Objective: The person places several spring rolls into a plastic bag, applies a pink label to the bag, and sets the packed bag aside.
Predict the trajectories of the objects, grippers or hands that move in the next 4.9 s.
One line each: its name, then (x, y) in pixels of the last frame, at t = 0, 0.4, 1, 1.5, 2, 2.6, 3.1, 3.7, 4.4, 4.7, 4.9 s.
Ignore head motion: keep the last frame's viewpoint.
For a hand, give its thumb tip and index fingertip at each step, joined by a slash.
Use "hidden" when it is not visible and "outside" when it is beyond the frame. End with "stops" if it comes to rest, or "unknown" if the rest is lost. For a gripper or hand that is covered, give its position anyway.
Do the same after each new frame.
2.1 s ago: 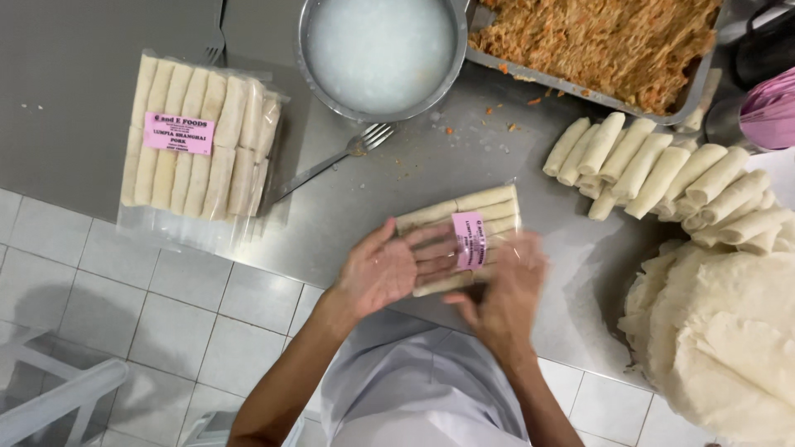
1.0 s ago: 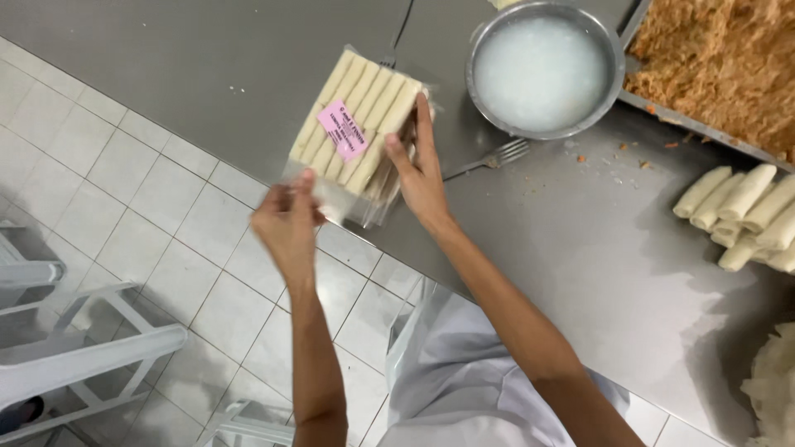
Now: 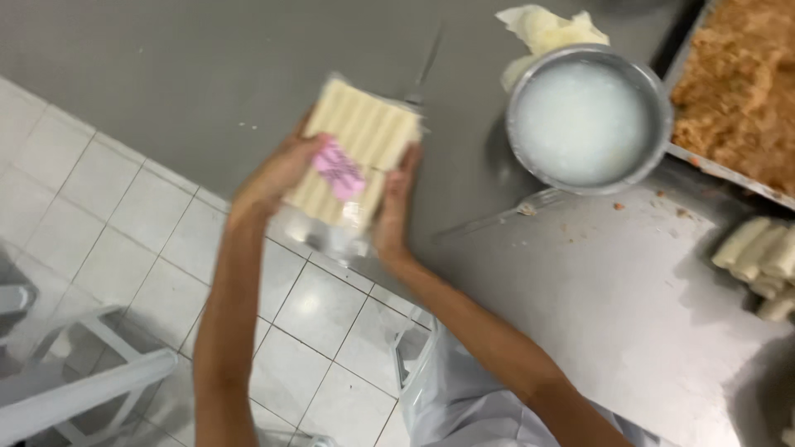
bag of spring rolls with pink label: (352, 159) (308, 144) stops
stack of bagged spring rolls: (360, 186) (372, 168) stops
spring roll: hidden hidden hidden (768, 428) (710, 390) (730, 398) (727, 396) (728, 397) (725, 393) stops
spring roll: hidden hidden hidden hidden (717, 365) (704, 372) (703, 371) (701, 371) (697, 370) (699, 370) (708, 373)
spring roll: hidden hidden hidden hidden hidden outside (737, 366) (721, 358) (719, 360) (721, 360) (729, 362)
spring roll: hidden hidden hidden hidden hidden outside outside (714, 315) (725, 344) (725, 346) (733, 349)
left hand: (331, 133)/(328, 103) (265, 123)/(289, 166) outside outside (700, 362)/(714, 354) (785, 322)/(790, 313) (739, 350)/(715, 337) (690, 321)/(707, 306) (720, 345)/(722, 343) (717, 345)/(718, 348) (724, 363)/(732, 350)
right hand: (397, 169)/(416, 140) (596, 301)/(614, 269) outside (710, 422)/(737, 412) (684, 392)/(703, 386) (692, 396)/(720, 377) (689, 391)/(716, 376) stops

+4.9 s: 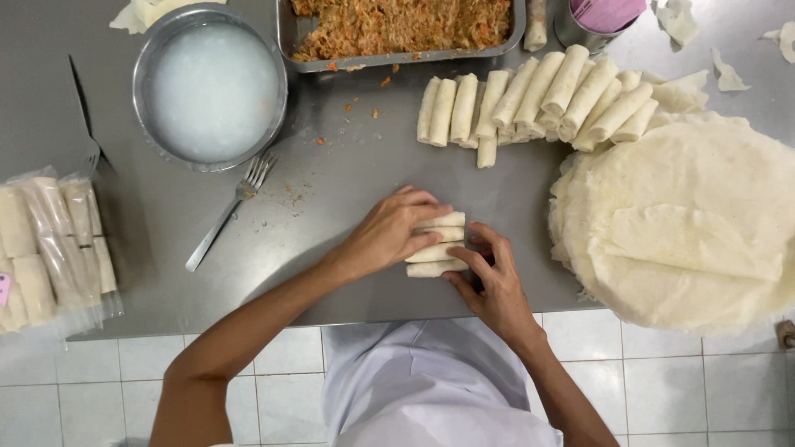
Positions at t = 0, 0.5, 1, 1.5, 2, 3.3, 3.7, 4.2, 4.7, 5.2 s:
clear plastic bag: hidden hidden hidden (579, 184) (452, 213) hidden (568, 107) (413, 104) (501, 118) (445, 128)
spring roll: (436, 268) (414, 257) (385, 282) (377, 301) (377, 301) (399, 271) (429, 229) (400, 240) (376, 214) (391, 194)
spring roll: (434, 252) (412, 242) (387, 259) (363, 297) (363, 297) (403, 246) hidden hidden hidden hidden
spring roll: (437, 235) (411, 228) (381, 245) (356, 279) hidden (397, 236) hidden hidden hidden hidden
spring roll: (440, 220) (408, 214) (382, 227) hidden hidden (394, 223) hidden hidden hidden hidden
left hand: (441, 236)/(449, 218) (407, 266)/(408, 214) (408, 286)/(370, 216) (433, 241)/(430, 218) (449, 267)/(431, 248) (402, 282)/(399, 222) (408, 243)/(413, 172) (400, 232)/(421, 216) (360, 234)/(363, 161) (389, 224)/(366, 143)
right hand: (447, 272)/(451, 250) (406, 262)/(421, 215) outside (707, 193)/(696, 217) (432, 265)/(486, 216) unknown

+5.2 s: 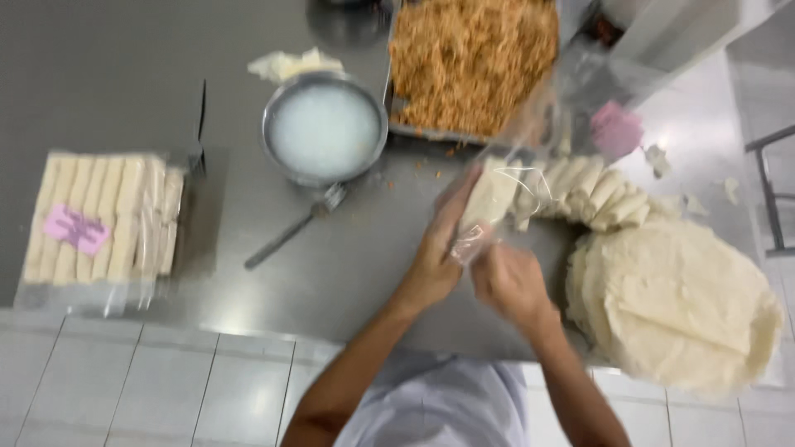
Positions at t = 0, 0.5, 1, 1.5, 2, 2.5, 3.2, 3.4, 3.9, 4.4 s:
clear plastic bag: (515, 174) (449, 217) (402, 270) (409, 254) (405, 264) (405, 264) (405, 264) (405, 264) (405, 264) (408, 257)
spring roll: (489, 201) (478, 182) (431, 239) (442, 229) (441, 235) stops
spring roll: hidden hidden hidden hidden (708, 156) (521, 287) (520, 265) (434, 221) (302, 128) (282, 245)
spring roll: hidden hidden hidden hidden (588, 164) (529, 258) (519, 254) (432, 208) (297, 120) (270, 238)
left hand: (487, 221)/(480, 163) (482, 193)/(454, 140) (420, 262)/(395, 221) (434, 297)/(408, 250) (565, 177)/(551, 180) (489, 283)/(505, 267) (486, 293)/(501, 266) (416, 234)/(411, 207) (280, 139)/(281, 130) (293, 250)/(270, 237)
right hand: (475, 260)/(484, 281) (452, 296)/(452, 299) (442, 288)/(457, 233) (453, 252)/(467, 212) (672, 182)/(678, 177) (499, 317)/(503, 301) (496, 304)/(509, 280) (463, 225)/(461, 206) (472, 255)/(478, 240) (390, 322)/(400, 319)

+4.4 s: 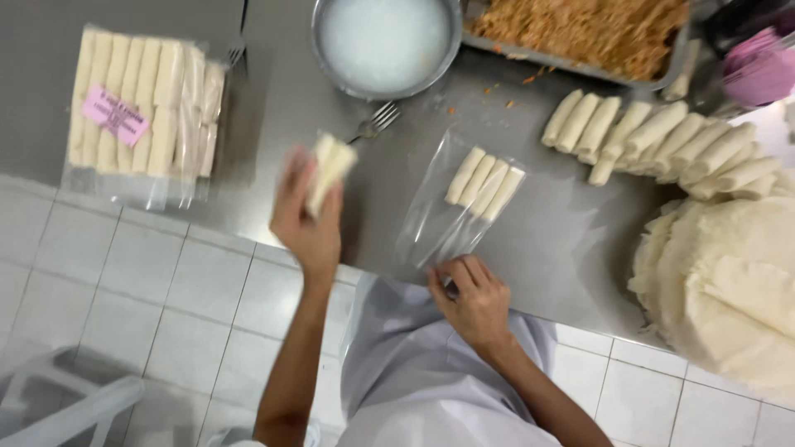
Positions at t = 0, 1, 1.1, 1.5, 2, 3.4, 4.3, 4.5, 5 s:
clear plastic bag: (460, 209) (463, 223) (466, 228) (462, 229) (469, 230) (455, 220) stops
spring roll: (333, 176) (443, 237) (444, 243) (446, 198) (442, 176) stops
spring roll: (320, 166) (427, 240) (430, 246) (432, 198) (428, 175) stops
spring roll: hidden hidden hidden hidden hidden hidden (757, 171) outside (545, 268)
spring roll: hidden hidden hidden hidden hidden hidden hidden (736, 168) (565, 228)
left hand: (340, 183)/(317, 165) (411, 275)/(413, 272) (421, 285)/(424, 284) (420, 286)/(427, 285) (454, 332)/(473, 301) (483, 250)/(475, 218) (666, 195)/(664, 204) (715, 147)/(732, 136) (555, 238)/(572, 222)
right hand: (431, 274)/(442, 273) (433, 294)/(443, 240) (435, 276)/(446, 237) (426, 251)/(426, 230) (480, 313)/(492, 309) (486, 291)/(491, 288) (744, 169)/(758, 188) outside (555, 287)/(561, 265)

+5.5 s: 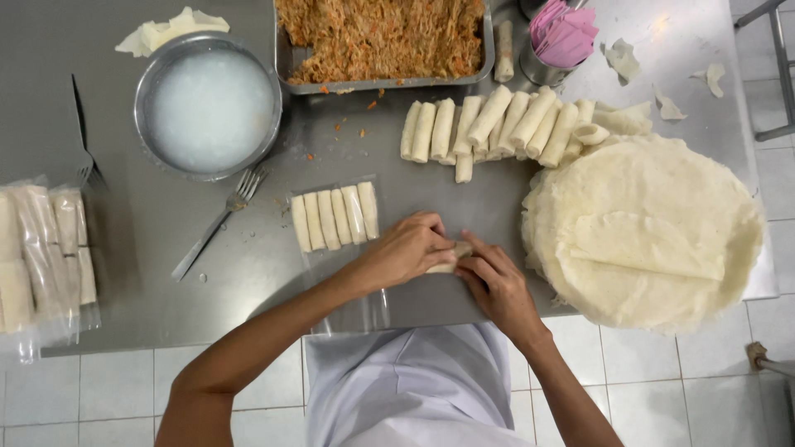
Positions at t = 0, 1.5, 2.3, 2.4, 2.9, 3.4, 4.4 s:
spring roll: (443, 267) (438, 266) (437, 270) (437, 269) (440, 271) (452, 272) (370, 301)
spring roll: (452, 251) (437, 250) (437, 255) (437, 254) (441, 257) (453, 257) (359, 295)
spring roll: hidden (439, 234) (441, 239) (442, 239) (449, 240) (455, 244) (344, 291)
spring roll: hidden (438, 198) (447, 221) (446, 223) (452, 227) (412, 247) (332, 288)
left hand: (450, 249)/(450, 247) (437, 202)/(456, 182) (444, 219)/(462, 211) (445, 221)/(463, 215) (452, 250)/(462, 225) (437, 280)/(449, 238) (363, 309)/(305, 300)
right hand: (456, 267)/(459, 264) (455, 267)/(459, 246) (456, 269)/(459, 246) (457, 269)/(460, 246) (456, 271)/(461, 245) (407, 193)/(398, 189) (369, 327)/(363, 329)

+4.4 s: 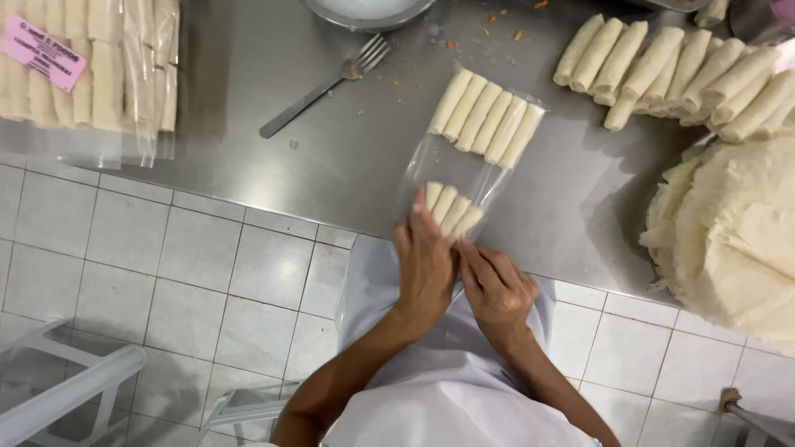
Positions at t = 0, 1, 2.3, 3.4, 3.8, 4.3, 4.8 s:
spring roll: (522, 137) (522, 137) (522, 137) (522, 137) (522, 137) (522, 137) (518, 172)
spring roll: (506, 130) (506, 130) (506, 130) (506, 130) (506, 130) (506, 130) (511, 161)
spring roll: (492, 123) (492, 123) (492, 123) (492, 123) (492, 123) (492, 123) (506, 149)
spring roll: (478, 117) (478, 117) (478, 117) (478, 117) (478, 117) (478, 117) (501, 138)
spring roll: (465, 108) (465, 108) (465, 108) (465, 108) (465, 108) (465, 108) (496, 126)
spring roll: (450, 102) (450, 102) (450, 102) (450, 102) (450, 102) (450, 102) (489, 115)
spring roll: (463, 225) (502, 191) (502, 191) (502, 191) (502, 191) (502, 191) (479, 198)
spring roll: (452, 216) (487, 188) (487, 188) (487, 188) (487, 188) (487, 188) (472, 190)
spring roll: (441, 206) (472, 185) (472, 185) (472, 185) (472, 185) (472, 185) (465, 180)
spring roll: (430, 199) (456, 184) (456, 184) (456, 184) (456, 184) (456, 184) (456, 171)
spring roll: hidden hidden (564, 230) outside (419, 285) (432, 206) (446, 172)
spring roll: hidden hidden (583, 211) outside (411, 271) (417, 205) (438, 163)
left hand: (462, 230)/(419, 198) (462, 282)/(461, 217) (564, 214)/(579, 218) outside (410, 277)/(411, 254) (438, 233)/(442, 235) (401, 237)/(414, 201)
right hand: (469, 249)/(465, 248) (686, 206)/(720, 176) (571, 240)/(581, 230) (497, 245)/(522, 195) (466, 240)/(470, 242) (445, 234)/(455, 196) (501, 125)/(517, 82)

